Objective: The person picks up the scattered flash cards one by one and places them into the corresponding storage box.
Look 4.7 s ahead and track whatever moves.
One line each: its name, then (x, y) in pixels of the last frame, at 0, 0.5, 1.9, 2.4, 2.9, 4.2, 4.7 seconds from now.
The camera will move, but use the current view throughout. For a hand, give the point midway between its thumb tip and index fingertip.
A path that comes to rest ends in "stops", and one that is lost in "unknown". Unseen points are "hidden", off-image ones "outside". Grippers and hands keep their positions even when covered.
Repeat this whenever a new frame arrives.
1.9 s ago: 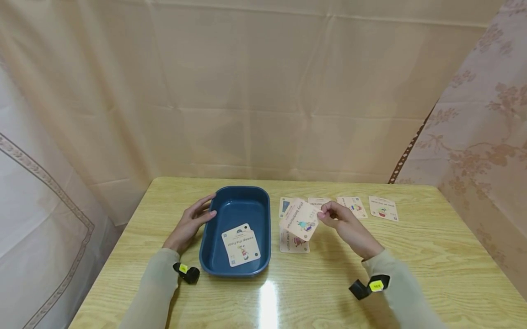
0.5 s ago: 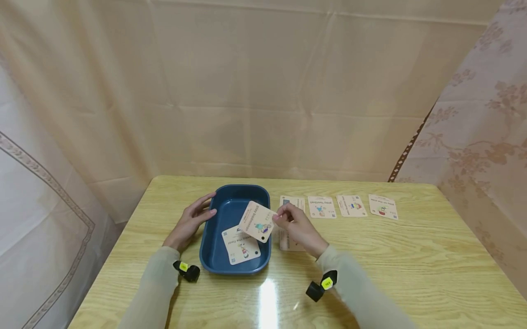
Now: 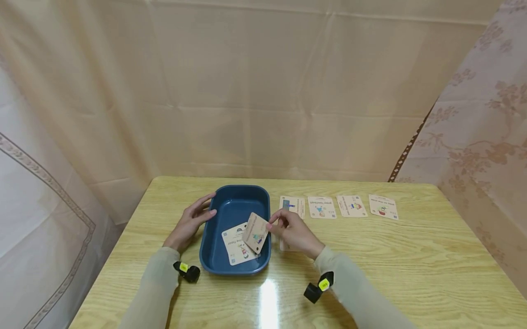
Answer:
flash card with teal sports figure: (255, 233) (241, 241) stops
flash card with pink violin player: (286, 244) (286, 244) (286, 244) (286, 244) (294, 236) (297, 237) (298, 236)
right hand: (269, 225) (272, 224) (301, 237) (301, 236) (301, 236) (311, 229) (313, 231)

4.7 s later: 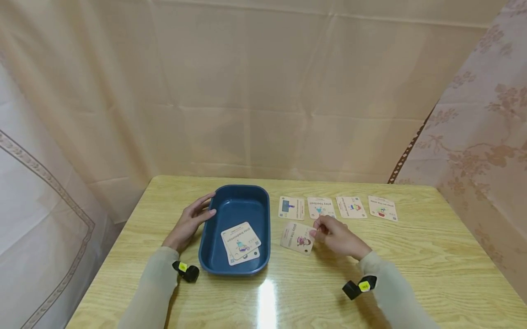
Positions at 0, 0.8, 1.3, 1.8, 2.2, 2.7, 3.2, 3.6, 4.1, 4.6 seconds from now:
flash card with pink violin player: (298, 238) (295, 222) (278, 219) (262, 221) (255, 224) (255, 235) (241, 242) stops
right hand: (313, 232) (312, 221) (297, 218) (280, 219) (273, 222) (268, 225) (270, 225) (280, 225) (300, 225) (327, 224)

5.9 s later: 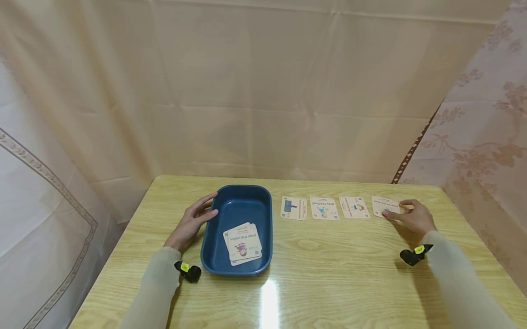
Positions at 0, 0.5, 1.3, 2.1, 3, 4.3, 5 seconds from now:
flash card with red and green picture: (386, 207) (387, 207) (389, 209) (396, 214) (391, 210) (319, 208) (278, 215)
right hand: (393, 208) (389, 207) (394, 210) (412, 213) (407, 213) (334, 207) (295, 212)

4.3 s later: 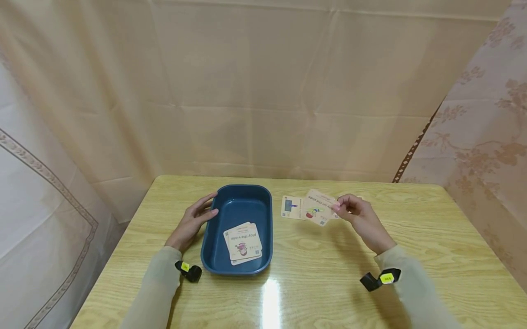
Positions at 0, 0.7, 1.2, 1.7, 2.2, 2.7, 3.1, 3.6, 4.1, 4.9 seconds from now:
flash card with red and green picture: (319, 207) (278, 215) (262, 220) (255, 226) (244, 241) stops
right hand: (334, 206) (295, 211) (279, 215) (272, 223) (271, 226) (278, 225) (290, 225) (312, 222) (332, 218) (356, 212)

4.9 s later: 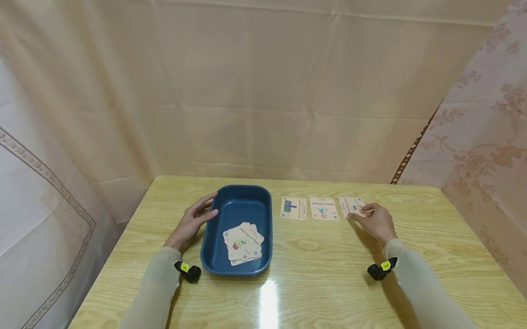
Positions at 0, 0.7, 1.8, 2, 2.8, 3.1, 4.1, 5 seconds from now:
flash card with rainbow-colored figure: (352, 207) (354, 207) (356, 208) (356, 208) (359, 205) (356, 203) (302, 208) (266, 228)
right hand: (355, 213) (359, 214) (360, 217) (364, 216) (369, 212) (366, 209) (316, 213) (283, 228)

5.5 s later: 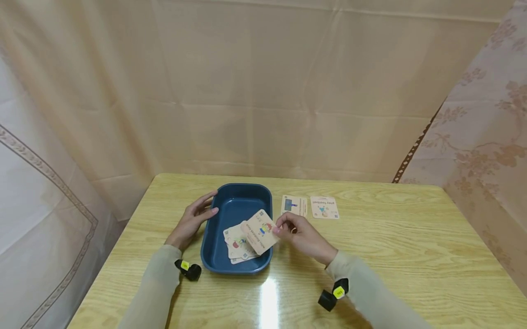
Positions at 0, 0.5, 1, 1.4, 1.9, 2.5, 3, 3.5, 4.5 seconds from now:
flash card with rainbow-colored figure: (261, 232) (259, 240) (244, 253) stops
right hand: (275, 230) (270, 233) (269, 236) (274, 231) (296, 223) (324, 211) (329, 209) stops

